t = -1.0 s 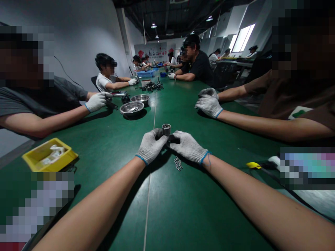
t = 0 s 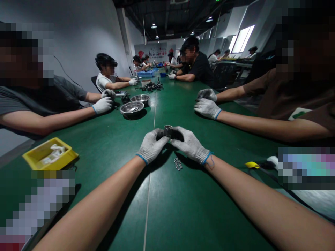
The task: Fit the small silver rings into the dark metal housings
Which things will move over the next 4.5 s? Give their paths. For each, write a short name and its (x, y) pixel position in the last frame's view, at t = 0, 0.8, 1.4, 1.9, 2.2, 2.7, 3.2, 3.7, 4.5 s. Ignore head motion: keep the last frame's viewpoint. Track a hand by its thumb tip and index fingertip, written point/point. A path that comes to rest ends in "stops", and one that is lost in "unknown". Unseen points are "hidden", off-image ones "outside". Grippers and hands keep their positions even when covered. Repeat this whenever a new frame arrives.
dark metal housing: (169, 132) (172, 135) (171, 136) (170, 137) (171, 137) (172, 136) (174, 134) stops
left hand: (169, 137)/(169, 137) (171, 143)/(171, 142) (171, 142)/(170, 144) (168, 142)/(165, 143) (170, 141)/(170, 141) (171, 143)/(169, 144) (169, 142)/(170, 142) stops
right hand: (168, 141)/(166, 133) (168, 136)/(170, 133) (167, 137)/(170, 134) (166, 141)/(169, 135) (167, 139)/(170, 134) (167, 138)/(170, 134) (169, 135)/(172, 132) stops

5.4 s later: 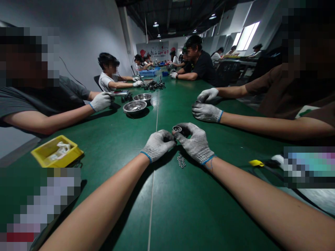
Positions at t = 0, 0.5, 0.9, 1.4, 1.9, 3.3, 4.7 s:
left hand: (174, 142)/(174, 141) (171, 137)/(171, 138) (172, 135)/(171, 137) (172, 134)/(171, 137) (172, 134)/(171, 137) (178, 138)/(174, 123) (177, 136)/(176, 130)
right hand: (172, 132)/(175, 129) (173, 130)/(175, 129) (171, 133)/(174, 131) (170, 134)/(174, 132) (170, 133)/(174, 131) (174, 134)/(170, 123) (173, 136)/(172, 132)

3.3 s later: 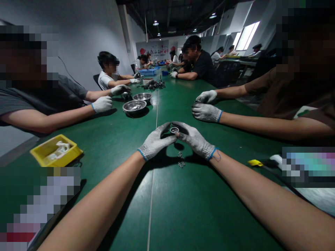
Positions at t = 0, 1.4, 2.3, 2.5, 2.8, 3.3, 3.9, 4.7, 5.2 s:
dark metal housing: (174, 132) (174, 132) (174, 131) (174, 132) (174, 133) (174, 133) (174, 133) (168, 135) (167, 135)
left hand: (177, 137)/(173, 123) (177, 136)/(175, 130) (177, 136)/(176, 130) (177, 137)/(176, 126) (176, 142)/(173, 123) (177, 142)/(174, 122) (172, 143)/(174, 133) (173, 142)/(174, 140) (172, 142)/(173, 139)
right hand: (173, 133)/(170, 123) (173, 136)/(171, 131) (172, 135)/(171, 131) (172, 137)/(169, 127) (172, 142)/(169, 122) (173, 141)/(170, 122) (172, 141)/(171, 134) (173, 142)/(169, 141) (173, 142)/(170, 140)

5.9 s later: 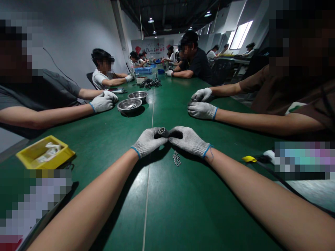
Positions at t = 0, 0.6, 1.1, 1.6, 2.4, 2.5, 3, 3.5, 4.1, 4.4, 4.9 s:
dark metal housing: (162, 133) (162, 133) (162, 133) (162, 131) (164, 131) (164, 131) (167, 134) (169, 135) stops
left hand: (168, 140)/(169, 137) (168, 140)/(168, 138) (168, 140)/(168, 139) (169, 138)/(168, 137) (169, 134)/(169, 134) (169, 134)/(169, 135) (171, 137)/(168, 131) (171, 139)/(169, 132) (171, 137)/(172, 128) (169, 135)/(171, 128) (170, 137)/(173, 131)

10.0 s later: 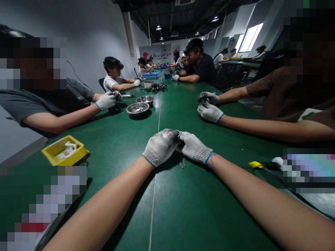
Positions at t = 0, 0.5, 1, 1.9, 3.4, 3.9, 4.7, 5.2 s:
dark metal housing: (178, 137) (179, 138) (178, 138) (174, 135) (169, 132) (174, 136) (130, 126) (129, 128)
left hand: (177, 140)/(179, 134) (177, 141)/(180, 136) (175, 140)/(179, 134) (173, 138)/(174, 129) (172, 136)/(171, 125) (176, 140)/(174, 127) (133, 128)/(130, 125) (131, 130)/(128, 126)
right hand: (175, 147)/(171, 143) (174, 146)/(171, 143) (174, 147)/(170, 144) (172, 147)/(170, 145) (172, 144)/(171, 145) (174, 144)/(174, 145) (171, 141)/(172, 143) (172, 140)/(173, 143)

